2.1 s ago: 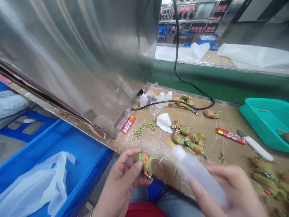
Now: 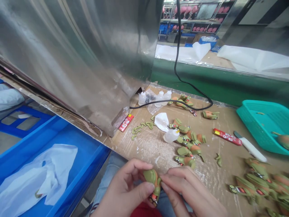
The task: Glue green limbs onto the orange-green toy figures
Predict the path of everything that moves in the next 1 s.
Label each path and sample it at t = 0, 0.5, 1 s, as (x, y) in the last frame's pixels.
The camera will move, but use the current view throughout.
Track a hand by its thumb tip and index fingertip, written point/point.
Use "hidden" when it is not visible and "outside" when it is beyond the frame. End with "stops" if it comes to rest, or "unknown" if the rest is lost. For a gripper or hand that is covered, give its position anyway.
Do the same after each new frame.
orange-green toy figure: (153, 184) (153, 194) (162, 188)
left hand: (155, 184)/(152, 170) (156, 195)/(152, 179) (167, 186)/(160, 176)

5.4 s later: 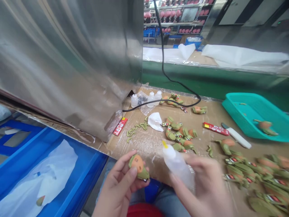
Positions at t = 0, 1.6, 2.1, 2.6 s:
orange-green toy figure: (139, 167) (151, 185) (151, 188) (140, 175)
left hand: (138, 165)/(137, 152) (157, 197)/(148, 173) (157, 203)/(148, 176) (145, 183)/(139, 163)

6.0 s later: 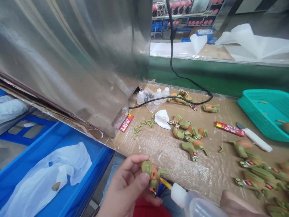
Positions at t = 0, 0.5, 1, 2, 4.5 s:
translucent glue bottle with yellow nozzle: hidden hidden (186, 166) (170, 135) (170, 135)
orange-green toy figure: (151, 175) (150, 174) (140, 163) (119, 157) (167, 171)
small green toy limb: (163, 172) (162, 172) (150, 158) (127, 152) hidden
small green toy limb: hidden hidden hidden (136, 142) (170, 164)
left hand: (150, 172)/(149, 160) (149, 171)/(148, 158) (139, 158)/(138, 150) (117, 151)/(119, 147) (165, 190)/(160, 167)

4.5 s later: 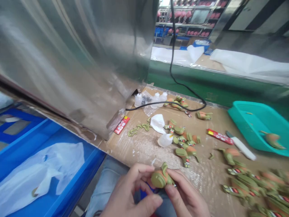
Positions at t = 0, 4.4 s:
translucent glue bottle with yellow nozzle: (165, 140) (174, 165)
orange-green toy figure: (161, 178) (274, 171)
orange-green toy figure: (183, 156) (136, 166)
left hand: (158, 198)/(155, 174) (136, 164)/(137, 153)
right hand: (168, 186)/(164, 174) (168, 163)/(174, 151)

